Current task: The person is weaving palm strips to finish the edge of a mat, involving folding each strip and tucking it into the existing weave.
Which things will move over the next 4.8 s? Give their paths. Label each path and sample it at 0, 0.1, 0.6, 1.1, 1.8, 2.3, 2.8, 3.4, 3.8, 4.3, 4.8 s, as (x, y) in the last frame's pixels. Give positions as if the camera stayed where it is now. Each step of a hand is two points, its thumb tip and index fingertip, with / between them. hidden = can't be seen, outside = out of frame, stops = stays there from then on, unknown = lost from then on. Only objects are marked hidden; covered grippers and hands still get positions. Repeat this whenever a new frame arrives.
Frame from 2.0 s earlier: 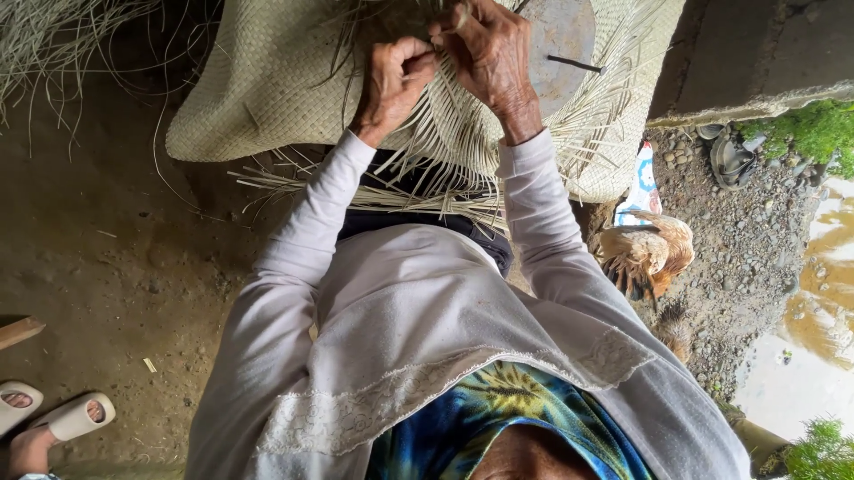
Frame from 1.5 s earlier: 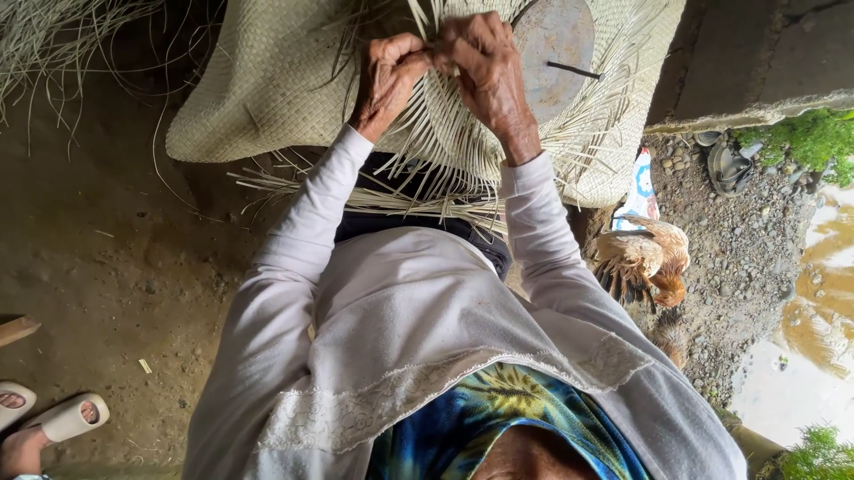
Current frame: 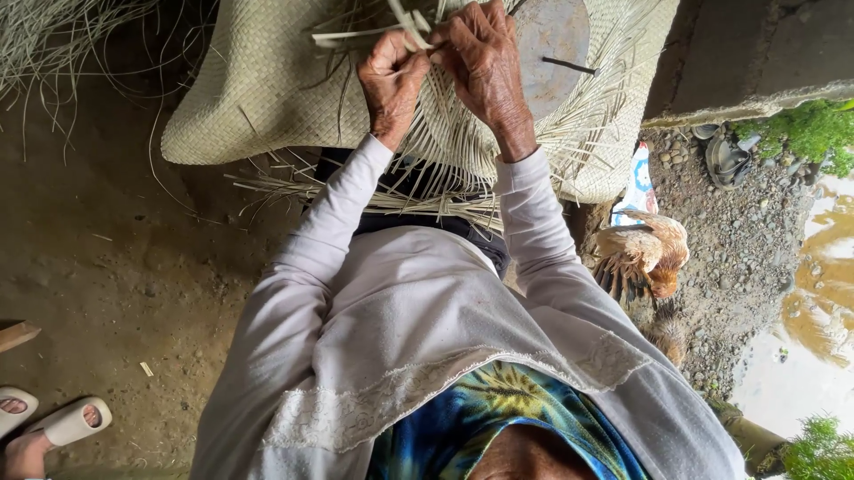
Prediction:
left hand: (427, 54)/(425, 44) (429, 46)/(421, 41) (410, 40)/(400, 54) (411, 45)/(404, 59) (422, 45)/(405, 63) (428, 51)/(426, 58) (425, 42)/(419, 57) (426, 43)/(412, 60) (434, 44)/(429, 41) (425, 46)/(423, 33) (435, 39)/(407, 49)
right hand: (440, 41)/(437, 42) (433, 51)/(438, 53) (413, 82)/(434, 79) (436, 57)/(451, 71) (429, 29)/(432, 23) (446, 17)/(440, 21) (436, 32)/(433, 27) (440, 24)/(442, 26) (445, 49)/(440, 47) (425, 56)/(444, 41) (403, 85)/(421, 54)

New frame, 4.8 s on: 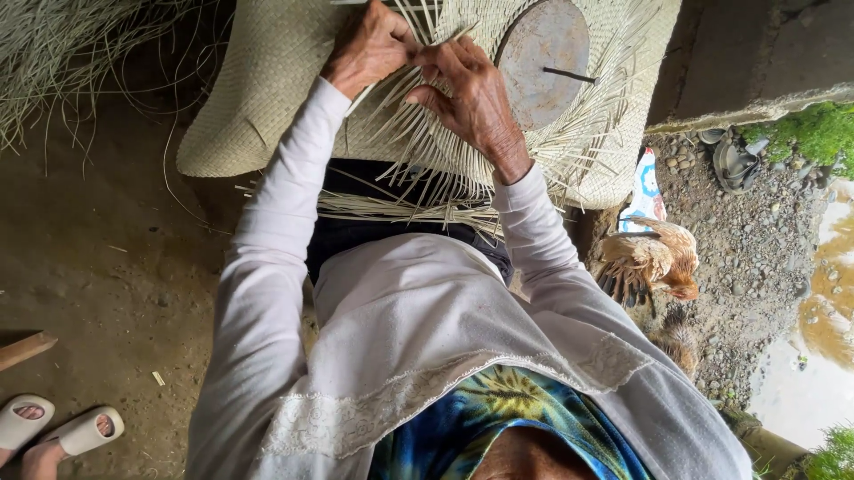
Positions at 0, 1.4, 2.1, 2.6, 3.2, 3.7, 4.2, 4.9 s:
left hand: (436, 52)/(409, 61) (426, 47)/(424, 62) (428, 55)/(421, 63) (429, 41)/(412, 67) (414, 35)/(414, 54) (438, 51)/(429, 39) (438, 48)/(414, 56) (423, 49)/(412, 60)
right hand: (405, 96)/(421, 67) (436, 50)/(436, 56) (437, 36)/(437, 34) (430, 55)/(430, 45) (431, 58)/(439, 58) (437, 38)/(432, 34) (416, 72)/(423, 63) (454, 39)/(459, 54)

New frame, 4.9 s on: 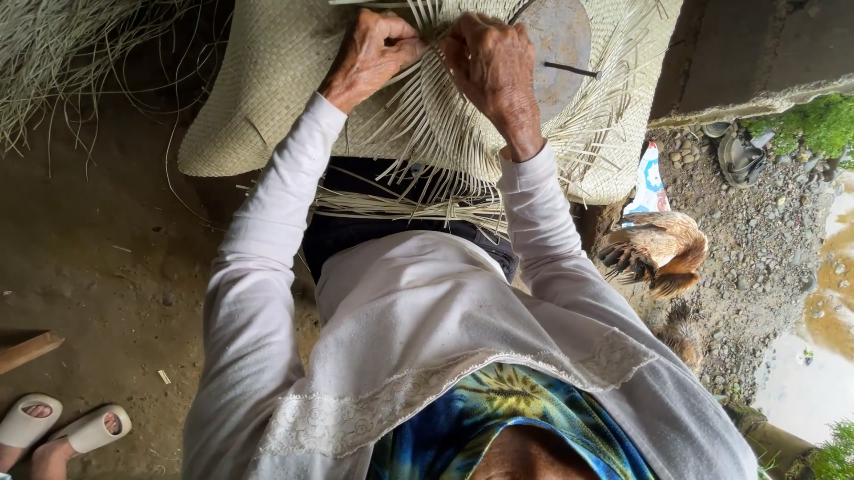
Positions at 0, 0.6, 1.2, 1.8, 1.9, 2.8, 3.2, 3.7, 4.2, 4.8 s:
left hand: (423, 45)/(412, 57) (422, 43)/(414, 57) (431, 39)/(422, 55) (434, 34)/(415, 55) (439, 37)/(420, 57) (438, 32)/(433, 31) (427, 28)/(420, 18) (418, 32)/(411, 41) (418, 38)/(410, 50) (418, 33)/(411, 49)
right hand: (455, 35)/(459, 50) (437, 23)/(439, 31) (441, 9)/(443, 14) (436, 33)/(432, 41) (443, 21)/(435, 32) (448, 31)/(440, 19) (429, 40)/(438, 41) (412, 66)/(438, 57) (449, 28)/(461, 37) (430, 8)/(441, 23)

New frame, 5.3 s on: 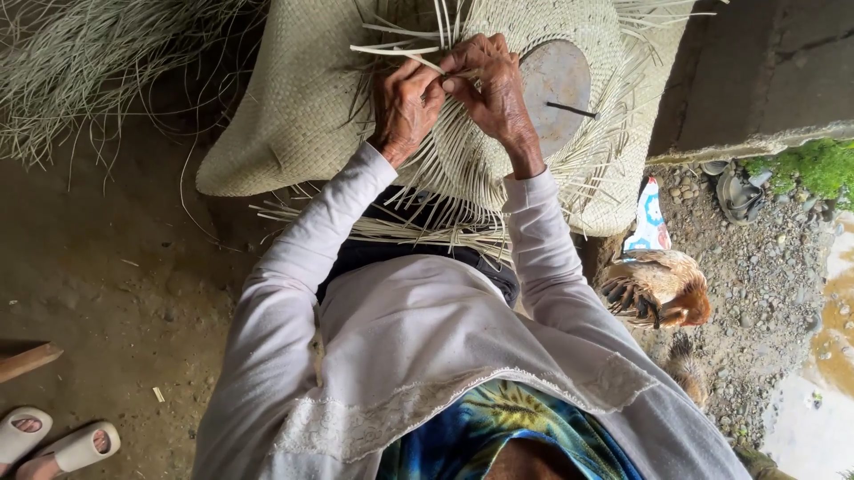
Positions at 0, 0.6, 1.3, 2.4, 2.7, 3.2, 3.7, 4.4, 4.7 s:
left hand: (430, 83)/(441, 73) (428, 83)/(427, 95) (432, 70)/(425, 74) (448, 65)/(433, 85) (450, 71)/(448, 68) (453, 55)/(426, 73) (435, 63)/(422, 73) (442, 72)/(431, 77) (442, 63)/(437, 76)
right hand: (442, 79)/(446, 79) (450, 69)/(448, 69) (452, 47)/(456, 54) (453, 86)/(455, 91) (462, 63)/(453, 54) (430, 96)/(430, 92) (439, 82)/(448, 95) (449, 66)/(458, 56) (448, 51)/(447, 55)

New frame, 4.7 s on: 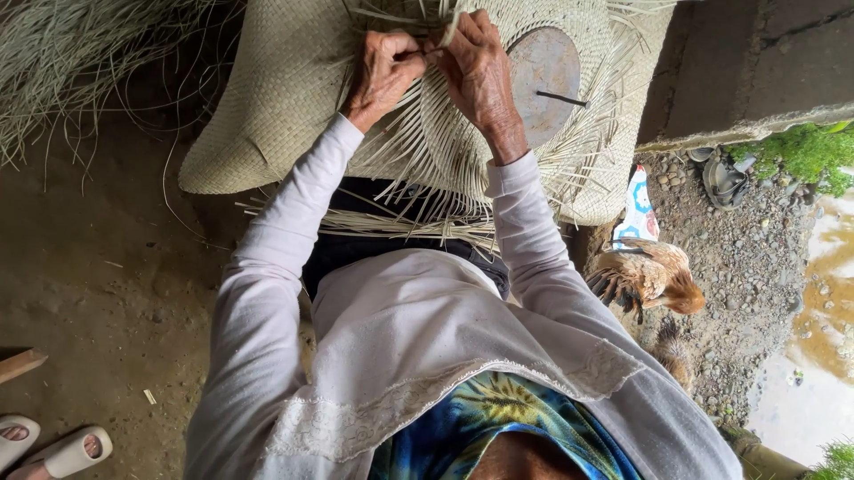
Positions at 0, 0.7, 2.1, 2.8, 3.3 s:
left hand: (427, 56)/(423, 68) (430, 58)/(414, 69) (436, 52)/(433, 51) (449, 40)/(423, 53) (408, 43)/(420, 53)
right hand: (434, 44)/(433, 48) (443, 34)/(447, 32) (454, 60)/(466, 48) (425, 64)/(432, 55) (412, 65)/(443, 79)

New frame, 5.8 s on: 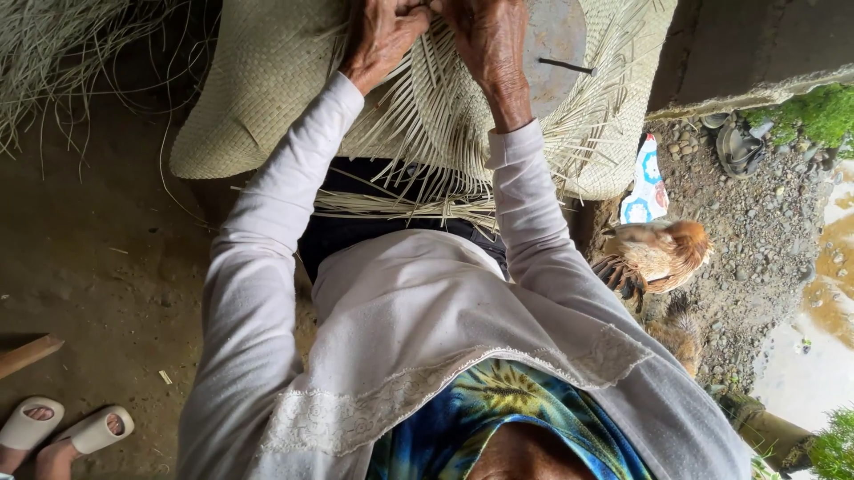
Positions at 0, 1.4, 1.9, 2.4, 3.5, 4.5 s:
right hand: outside (424, 18)/(429, 15) (434, 19)/(444, 31) (438, 1)/(440, 0) outside outside

